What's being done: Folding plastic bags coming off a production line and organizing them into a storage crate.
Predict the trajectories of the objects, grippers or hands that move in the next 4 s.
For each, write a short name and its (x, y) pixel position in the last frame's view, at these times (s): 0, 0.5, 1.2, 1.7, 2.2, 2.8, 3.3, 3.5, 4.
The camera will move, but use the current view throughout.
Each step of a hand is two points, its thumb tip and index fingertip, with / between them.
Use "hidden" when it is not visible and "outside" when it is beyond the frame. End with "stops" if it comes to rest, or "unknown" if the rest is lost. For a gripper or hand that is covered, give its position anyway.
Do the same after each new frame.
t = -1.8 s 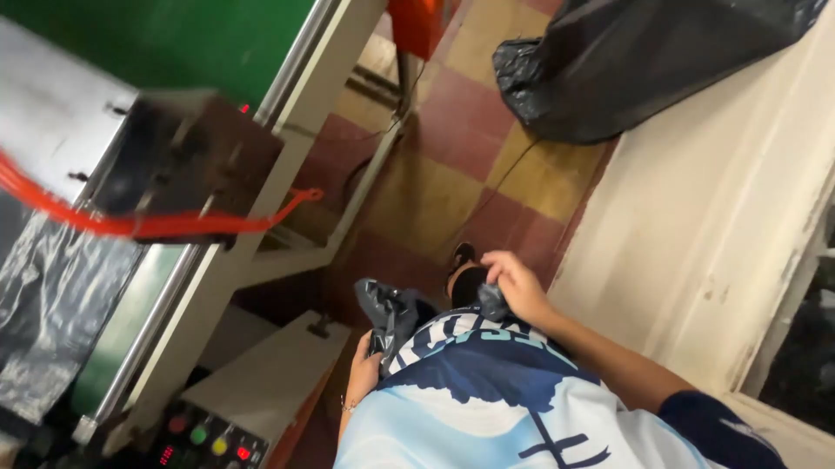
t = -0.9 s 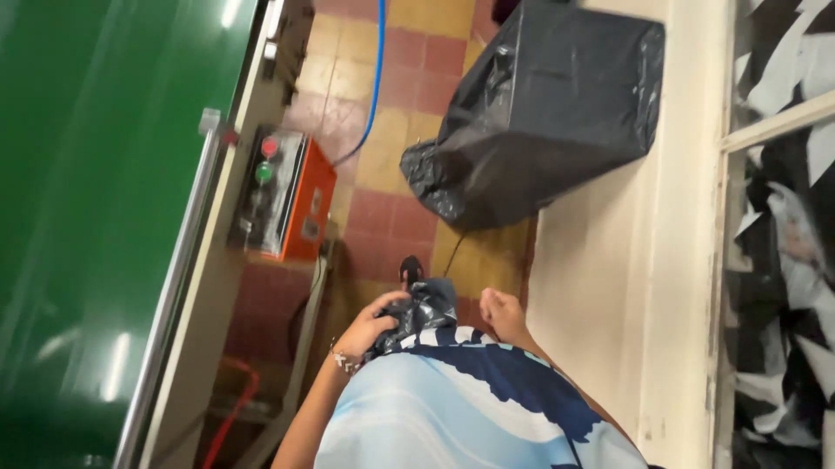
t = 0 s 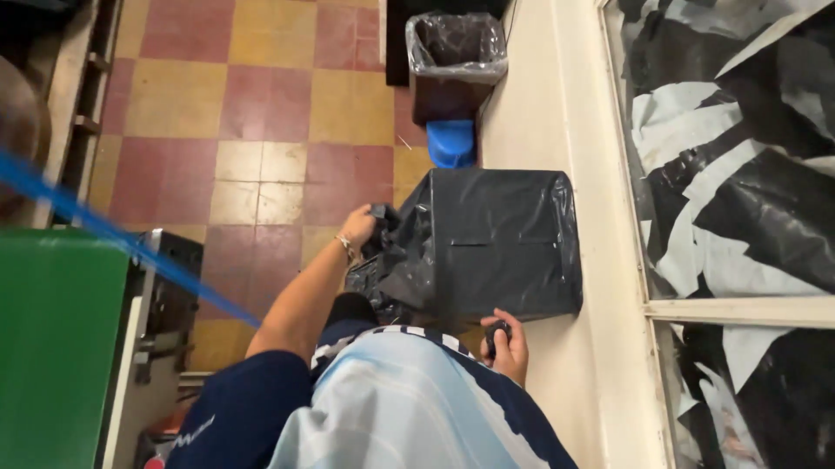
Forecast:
crumpled black plastic scrap: (381, 224) (379, 130) (251, 55) outside outside outside outside outside outside
small black plastic wad: (496, 336) (461, 184) (425, 23) hidden hidden hidden hidden hidden hidden
left hand: (383, 220)/(385, 203) (384, 103)/(392, 124) (257, 35)/(265, 52) outside outside outside outside outside outside
right hand: (498, 328)/(495, 310) (514, 299)/(488, 311) (424, 14)/(430, 13) outside/(483, 5) outside outside outside outside outside

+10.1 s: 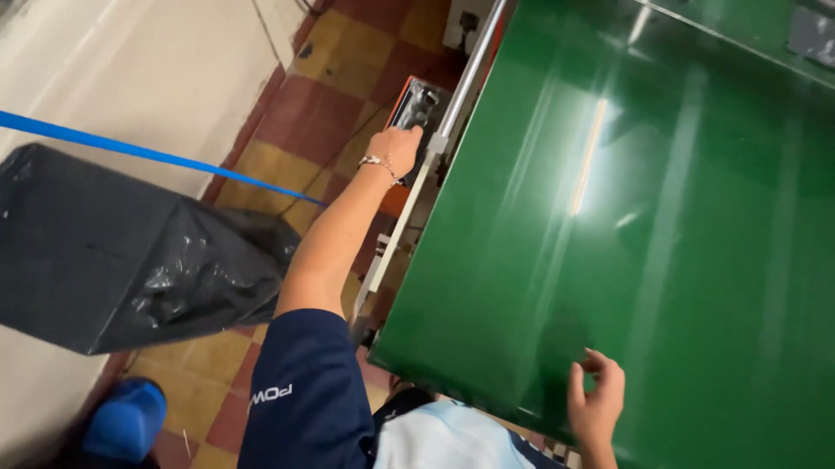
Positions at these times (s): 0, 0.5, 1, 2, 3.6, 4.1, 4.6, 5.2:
left hand: (399, 144)/(410, 143) (399, 167)/(412, 153) (520, 326)/(532, 298) outside outside unknown
right hand: (578, 367)/(587, 353) (547, 355)/(559, 332) (570, 401)/(591, 383) outside outside outside outside outside

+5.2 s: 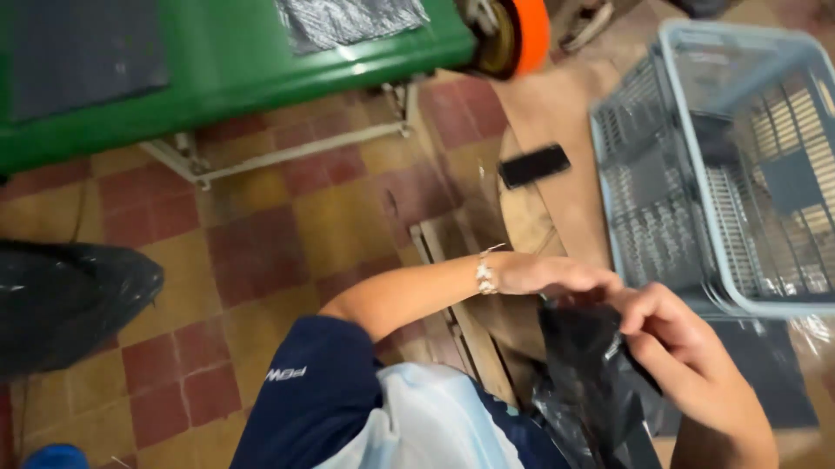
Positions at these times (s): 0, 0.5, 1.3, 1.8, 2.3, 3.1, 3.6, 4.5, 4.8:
single black plastic bag: (594, 384) (272, 189) outside outside outside outside outside outside outside
left hand: (597, 282)/(615, 312) (261, 235)/(273, 211) (270, 39)/(262, 34) outside outside outside (380, 17)/(398, 9) outside outside
right hand: (631, 330)/(634, 342) (236, 181)/(211, 182) outside outside (337, 21)/(350, 32) outside/(336, 3) (327, 45)/(382, 18) (331, 43)/(379, 12) (401, 21)/(422, 18)

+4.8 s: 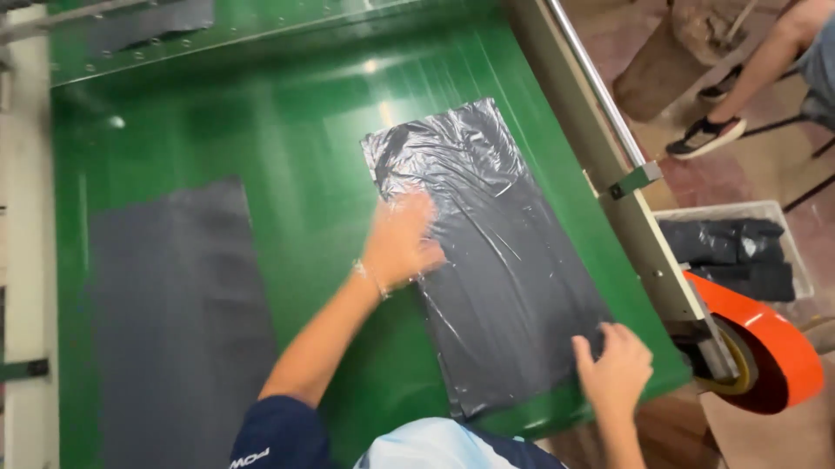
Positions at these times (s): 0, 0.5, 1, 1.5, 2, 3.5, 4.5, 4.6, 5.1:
single black plastic bag: (485, 261) (480, 254) (477, 320) (461, 269) (455, 256) (457, 290) (487, 319) (497, 326) (489, 338)
stack of black plastic bags: (483, 263) (476, 242) (468, 296) (459, 264) (454, 259) (456, 287) (486, 316) (496, 323) (489, 338)
left hand: (442, 250)/(433, 206) (520, 438)/(497, 369) (428, 449)/(430, 443) (393, 227)/(385, 220) (389, 204)/(374, 194) (460, 300)/(432, 261) (429, 296)/(435, 312) (455, 315)/(440, 318) (400, 374)/(388, 363)
right hand: (579, 339)/(603, 328) (578, 323)/(593, 316) (607, 410)/(587, 392) (531, 237)/(548, 231) (498, 210)/(506, 167) (448, 296)/(463, 252) (506, 337)/(495, 342) (508, 328)/(499, 326) (516, 387)/(523, 372)

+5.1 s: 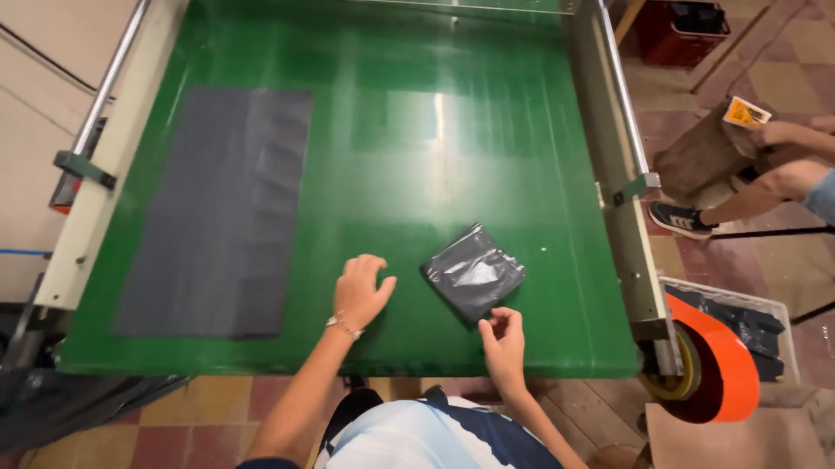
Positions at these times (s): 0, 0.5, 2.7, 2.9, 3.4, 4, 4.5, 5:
stack of black plastic bags: (224, 211) (224, 211) (239, 217) (231, 223) (213, 236) (233, 238) (234, 240) (195, 273)
left hand: (390, 279)/(383, 268) (111, 244)/(93, 238) (199, 312)/(207, 275) (218, 353)/(216, 300) (97, 350)/(119, 323) (178, 191)/(171, 185) (183, 196)/(170, 189) (145, 240)/(157, 251)
right hand: (484, 322)/(493, 313) (312, 310)/(332, 283) (309, 307)/(325, 302) (289, 313)/(308, 304) (314, 335)/(316, 322) (299, 195)/(309, 189) (289, 194)/(302, 183) (263, 308)/(269, 294)

